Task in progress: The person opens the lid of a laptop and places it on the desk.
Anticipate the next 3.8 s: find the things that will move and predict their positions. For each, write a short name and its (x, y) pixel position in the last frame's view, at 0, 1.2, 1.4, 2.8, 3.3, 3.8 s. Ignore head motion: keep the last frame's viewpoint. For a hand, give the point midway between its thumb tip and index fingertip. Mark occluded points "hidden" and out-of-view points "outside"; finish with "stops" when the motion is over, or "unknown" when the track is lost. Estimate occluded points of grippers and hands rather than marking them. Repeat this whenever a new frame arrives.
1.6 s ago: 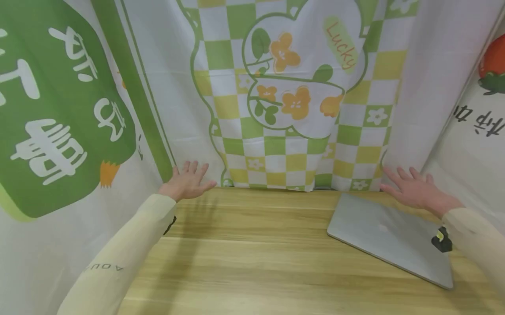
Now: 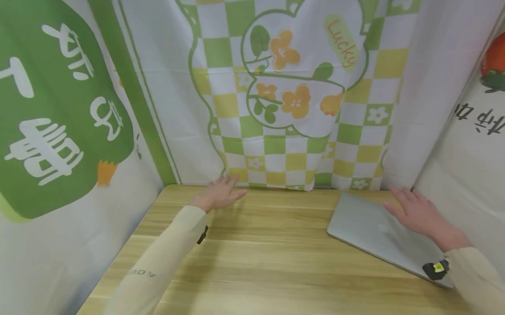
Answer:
left hand: (236, 184) (264, 192) (268, 191) (297, 206) (309, 208) (321, 214)
right hand: (377, 194) (398, 209) (400, 212) (421, 227) (428, 233) (430, 236)

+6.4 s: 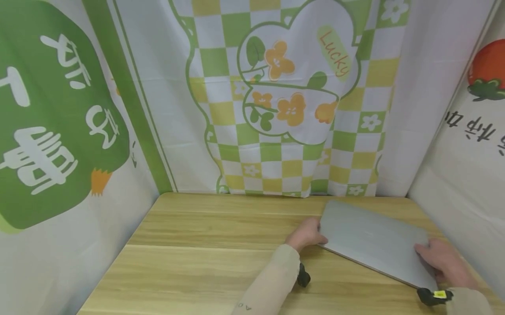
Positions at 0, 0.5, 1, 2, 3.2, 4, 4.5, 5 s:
silver laptop: (373, 241) (368, 241) (362, 241) (353, 242) (341, 243) (333, 244) (328, 244) (321, 246)
left hand: (315, 232) (309, 233) (306, 233) (295, 236) (283, 245) (277, 249) (272, 251) (264, 254)
right hand: (412, 248) (404, 246) (400, 242) (388, 242) (374, 241) (366, 240) (361, 237) (353, 237)

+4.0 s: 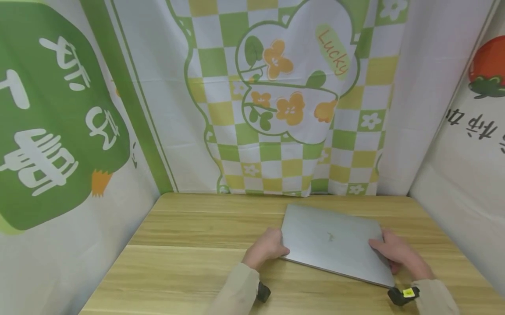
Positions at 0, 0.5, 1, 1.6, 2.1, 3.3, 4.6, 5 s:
silver laptop: (334, 243) (329, 244) (322, 246) (315, 246) (310, 247) (301, 252) (297, 254) (296, 252)
left hand: (277, 249) (272, 251) (263, 254) (259, 258) (255, 261) (245, 270) (239, 265) (242, 257)
right hand: (366, 240) (362, 237) (353, 237) (347, 236) (342, 237) (333, 240) (326, 251) (311, 257)

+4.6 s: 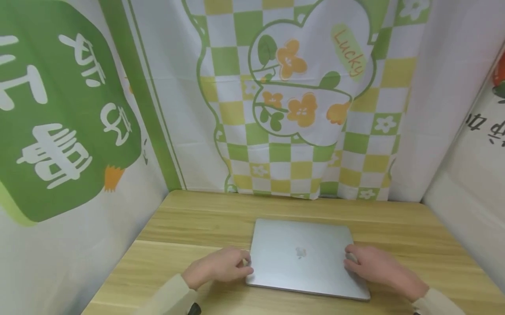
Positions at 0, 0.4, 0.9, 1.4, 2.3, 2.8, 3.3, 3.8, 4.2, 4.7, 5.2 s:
right hand: (335, 256) (319, 261) (300, 277) (292, 277) (288, 277) (288, 278) (289, 278) (290, 278) (291, 278) (292, 275) (293, 272)

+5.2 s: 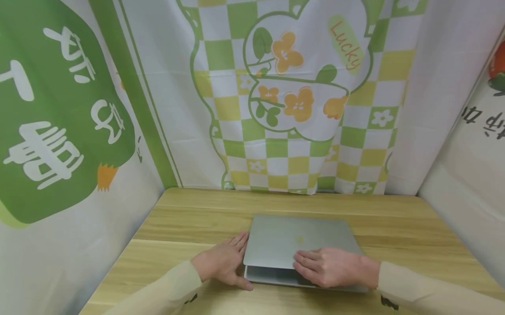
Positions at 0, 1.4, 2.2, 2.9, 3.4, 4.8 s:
silver laptop: (302, 249) (303, 250) (305, 249) (304, 248) (304, 244) (303, 234)
right hand: (291, 268) (294, 253) (297, 244) (300, 219) (299, 206) (307, 189)

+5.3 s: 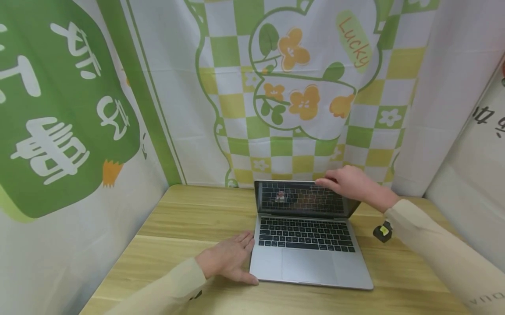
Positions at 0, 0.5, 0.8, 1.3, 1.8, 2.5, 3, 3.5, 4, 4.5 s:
silver laptop: (307, 233) (307, 230) (307, 228) (307, 227) (307, 226) (307, 225) stops
right hand: (317, 186) (319, 175) (323, 172) (331, 169) (332, 167) (333, 165) (335, 162) (338, 162) stops

